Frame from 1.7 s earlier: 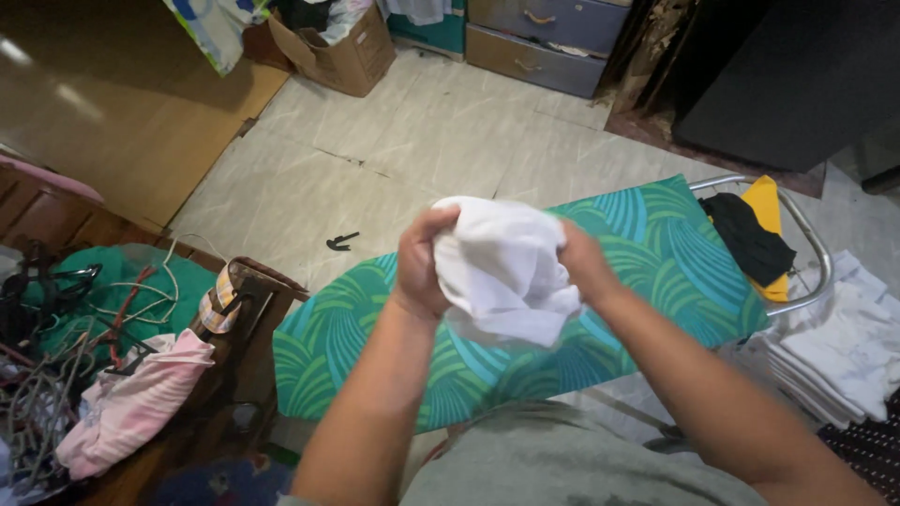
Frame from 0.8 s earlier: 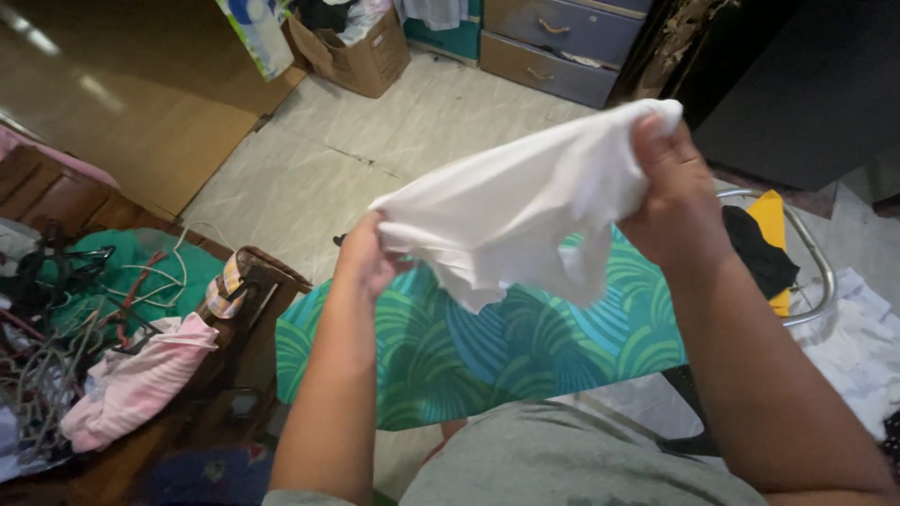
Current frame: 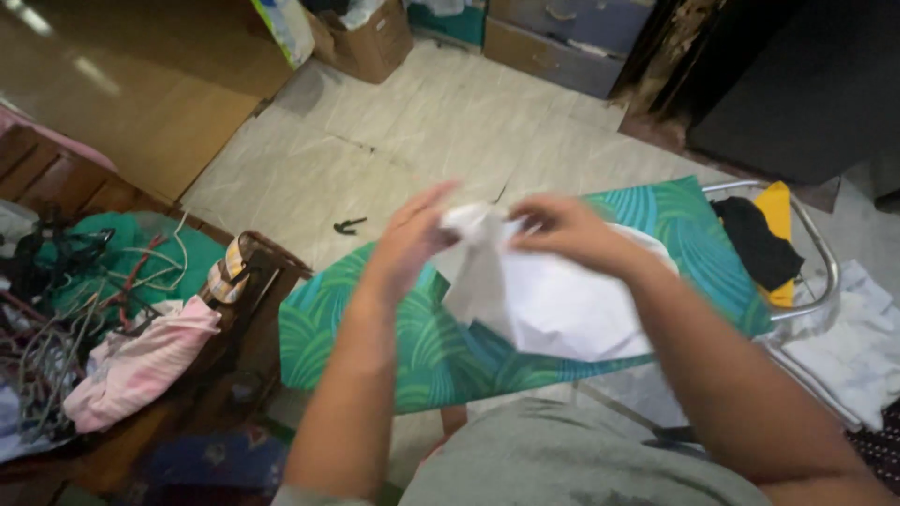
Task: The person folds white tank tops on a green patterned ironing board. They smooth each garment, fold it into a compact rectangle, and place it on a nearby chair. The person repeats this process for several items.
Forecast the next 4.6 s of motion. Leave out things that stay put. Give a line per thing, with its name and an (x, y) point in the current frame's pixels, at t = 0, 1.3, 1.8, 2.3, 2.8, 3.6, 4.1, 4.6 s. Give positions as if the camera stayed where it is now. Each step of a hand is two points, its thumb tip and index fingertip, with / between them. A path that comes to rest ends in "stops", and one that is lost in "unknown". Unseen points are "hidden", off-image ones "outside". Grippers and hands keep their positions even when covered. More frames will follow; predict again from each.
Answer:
white tank top: (555, 292) (464, 127) (481, 263) (468, 143) (454, 130) (474, 124) (359, 112) (545, 193)
left hand: (432, 218)/(443, 188) (282, 105)/(281, 66) (352, 288)/(349, 278) (335, 247)/(329, 242) (276, 77)/(289, 65) (280, 61)/(290, 58) outside (569, 12)/outside
right hand: (528, 239)/(525, 215) (669, 88)/(672, 63) (619, 252)/(618, 233) (617, 185)/(622, 186) (644, 40)/(628, 16) (658, 17)/(654, 21) (582, 124)/(575, 119) (706, 297)/(691, 312)

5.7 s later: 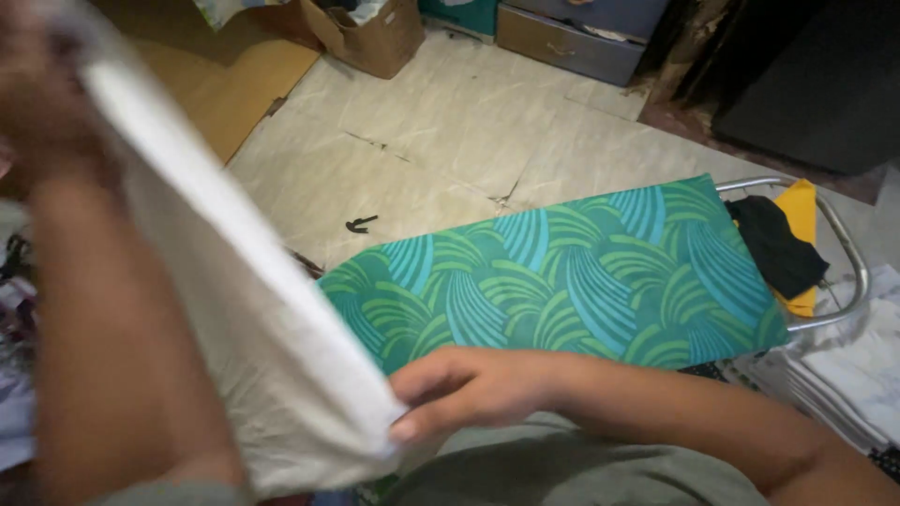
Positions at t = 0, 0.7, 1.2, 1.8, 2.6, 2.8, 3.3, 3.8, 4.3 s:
white tank top: (239, 302) (544, 306) (503, 306) (487, 303) (481, 284) (480, 283) (479, 273) (488, 293) (496, 316)
left hand: outside/(12, 45) (585, 174)/(587, 151) (382, 307)/(374, 287) (344, 417)/(347, 389) (326, 392)/(317, 401) (324, 407)/(316, 409) (313, 284)/(305, 266) (323, 288)/(323, 273) (324, 312)/(320, 308)
right hand: (403, 435)/(380, 441) (692, 383)/(692, 397) (690, 370)/(676, 371) (680, 366)/(668, 354) (630, 268)/(626, 269) (630, 274)/(632, 275) (583, 188)/(595, 164) (587, 190)/(584, 189) (655, 284)/(651, 276)

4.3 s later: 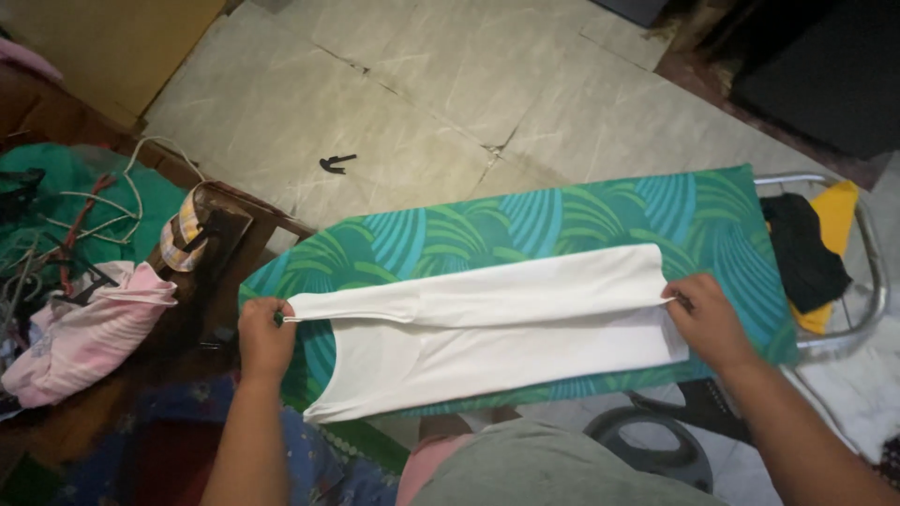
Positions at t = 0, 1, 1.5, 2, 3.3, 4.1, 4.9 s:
white tank top: (489, 330) (484, 314) (480, 317) (458, 328) (386, 353) (460, 346) (591, 313)
left hand: (291, 315)/(287, 311) (426, 342)/(427, 332) (525, 360)/(517, 319) (534, 333)/(541, 309) (337, 371)/(322, 359) (395, 293)/(412, 298) (556, 298)/(548, 265)
right hand: (673, 303)/(669, 292) (628, 284)/(661, 276) (626, 293)/(639, 257) (575, 304)/(602, 265) (428, 355)/(445, 327) (486, 372)/(494, 345) (628, 324)/(644, 288)

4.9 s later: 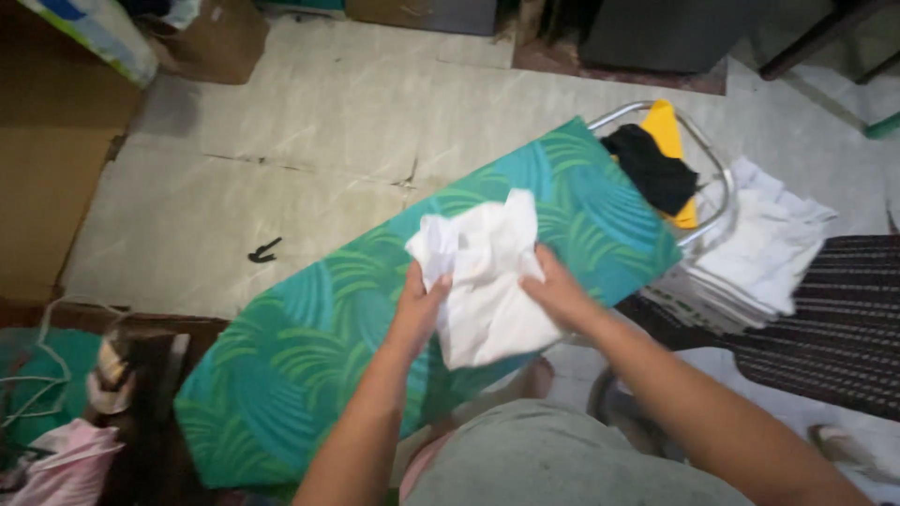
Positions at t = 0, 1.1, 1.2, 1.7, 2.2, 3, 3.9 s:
white tank top: (487, 281) (515, 250) (515, 249) (507, 244) (509, 248) (506, 243) (797, 269)
left hand: (448, 278)/(435, 251) (445, 215)/(433, 217) (437, 217)/(429, 216) (483, 232)/(475, 206) (509, 256)/(489, 219) (461, 259)/(451, 241) (746, 241)/(762, 212)
right hand: (520, 279)/(527, 245) (477, 287)/(471, 253) (478, 286)/(470, 255) (516, 241)/(515, 214) (516, 246)/(523, 210) (539, 244)/(558, 206) (812, 287)/(832, 275)

